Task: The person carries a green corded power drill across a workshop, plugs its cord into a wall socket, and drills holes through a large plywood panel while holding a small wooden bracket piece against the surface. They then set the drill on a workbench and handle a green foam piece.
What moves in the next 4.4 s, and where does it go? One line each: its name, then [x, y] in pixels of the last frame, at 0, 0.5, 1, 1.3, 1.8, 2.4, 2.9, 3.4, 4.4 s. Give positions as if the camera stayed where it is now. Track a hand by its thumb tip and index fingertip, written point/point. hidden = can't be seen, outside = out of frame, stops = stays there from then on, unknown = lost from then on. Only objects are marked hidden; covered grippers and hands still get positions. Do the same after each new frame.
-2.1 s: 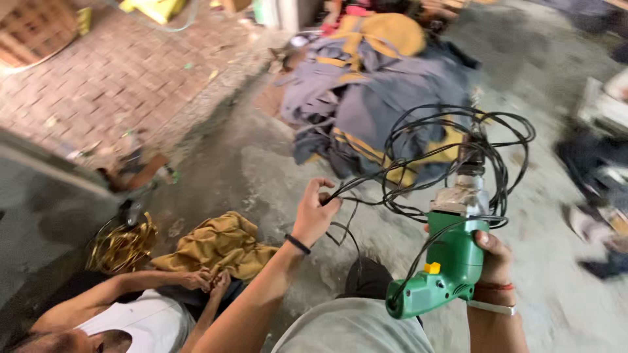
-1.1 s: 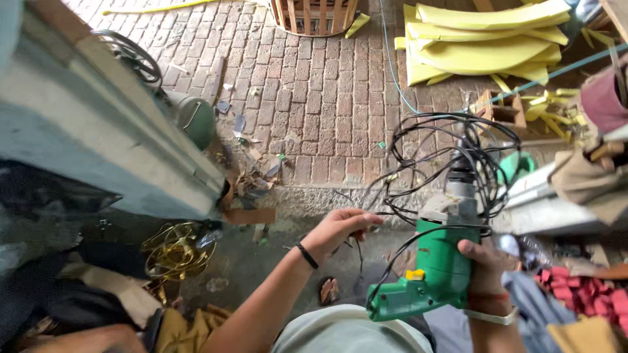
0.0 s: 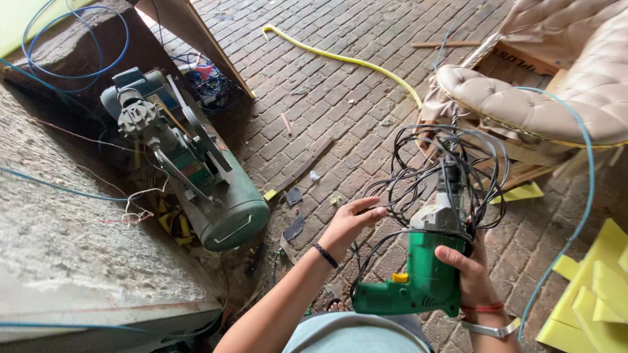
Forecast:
green corded power drill: [434, 257] [383, 44] outside outside outside outside outside outside outside
black drill power cord: [437, 181] [371, 32] outside outside outside outside outside outside outside
left hand: [383, 211]/[380, 199] [353, 72]/[352, 75] [286, 13]/[286, 17] outside outside outside outside outside outside
right hand: [439, 250]/[443, 219] [383, 72]/[382, 63] outside outside outside outside outside outside outside

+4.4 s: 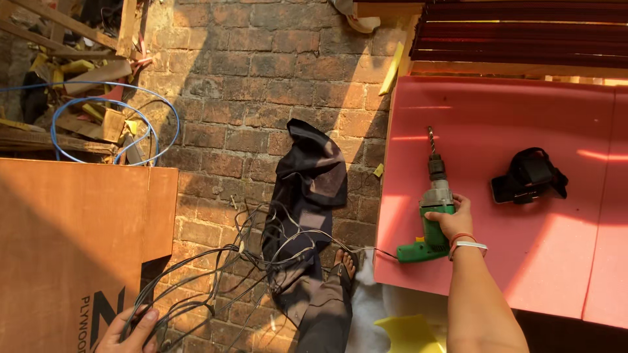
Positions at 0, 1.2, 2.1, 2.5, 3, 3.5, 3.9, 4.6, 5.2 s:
green corded power drill: [436, 218] [398, 198] stops
black drill power cord: [211, 275] [30, 199] [108, 155] [168, 155] [85, 45] outside outside [61, 18] [79, 98]
left hand: [155, 315]/[151, 309] outside [75, 174]/[91, 117] [116, 169]/[123, 167] [69, 75]/[73, 74] [11, 13]/[20, 16] outside outside [84, 67]/[99, 61]
right hand: [426, 212]/[452, 192] [272, 184]/[271, 180] [211, 195]/[223, 190] [359, 145]/[359, 150] outside outside outside [191, 344]/[189, 285] [68, 281]/[79, 276]

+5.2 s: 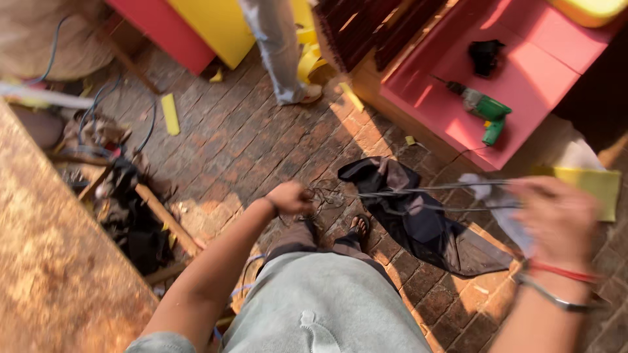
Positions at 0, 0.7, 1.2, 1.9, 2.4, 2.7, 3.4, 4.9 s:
black drill power cord: [368, 196] [348, 225] [315, 219] [331, 211] [339, 210] [342, 221] [338, 219] [346, 191]
left hand: [314, 210]/[306, 206] [295, 216]/[295, 213] [320, 219]/[324, 210] [341, 225]/[347, 220] [331, 181]/[342, 166] [319, 195]/[328, 162] [308, 202]/[304, 198] [337, 195]/[331, 195]
right hand: [522, 188]/[519, 186] [443, 275]/[445, 275] [311, 226]/[325, 225] [357, 239]/[386, 221] [361, 242]/[357, 241] [414, 254]/[417, 252] [468, 261]/[491, 258] [355, 194]/[359, 198]

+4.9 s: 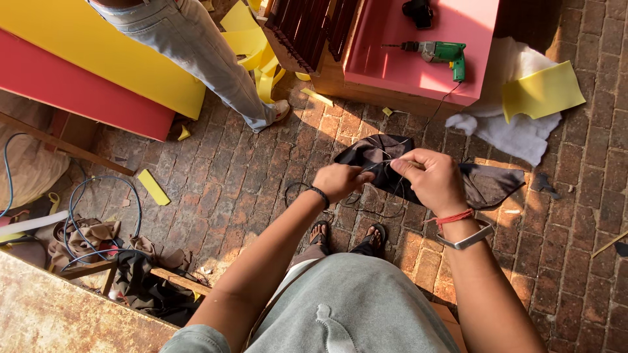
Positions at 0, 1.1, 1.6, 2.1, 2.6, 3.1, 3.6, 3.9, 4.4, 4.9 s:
black drill power cord: [378, 169] [338, 162] [357, 178] [428, 182] [437, 238] [393, 334] outside outside outside outside
left hand: [367, 179]/[359, 183] [251, 129]/[250, 129] [367, 166]/[366, 156] [388, 178]/[385, 172] [430, 216]/[429, 218] [407, 339]/[440, 328] outside outside outside outside
right hand: [395, 163]/[399, 166] [594, 166]/[595, 160] [364, 181]/[373, 171] [583, 190]/[584, 191] [515, 262]/[534, 251] outside outside outside outside outside

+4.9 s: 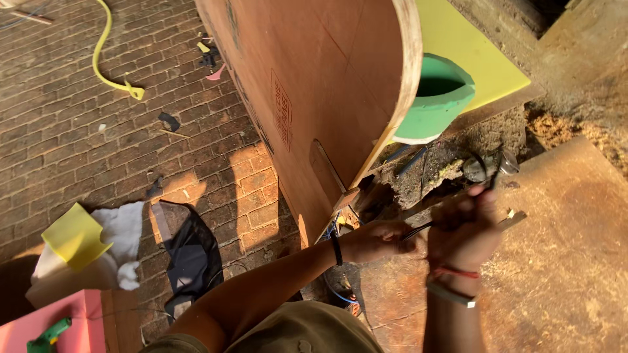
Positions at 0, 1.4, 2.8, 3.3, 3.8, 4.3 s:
black drill power cord: [427, 224] outside outside [614, 7] [621, 5] outside
left hand: [416, 250]/[419, 244] outside unknown
right hand: [495, 193]/[476, 197] outside outside outside outside outside

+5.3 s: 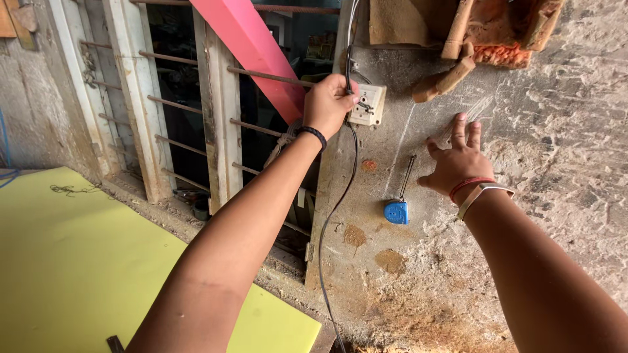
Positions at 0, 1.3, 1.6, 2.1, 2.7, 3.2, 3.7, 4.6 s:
black drill power cord: [348, 181] [335, 184] stops
left hand: [360, 94]/[359, 87] [338, 98]/[330, 95] [338, 103]/[331, 100] [334, 105]/[327, 101] [339, 98]/[331, 95] [357, 111]/[343, 108] [356, 117]/[346, 113] [363, 109]/[346, 103]
right hand: [415, 183]/[426, 138] [419, 191]/[426, 148] [420, 191]/[424, 147] [420, 192]/[425, 148] [422, 193]/[426, 150] stops

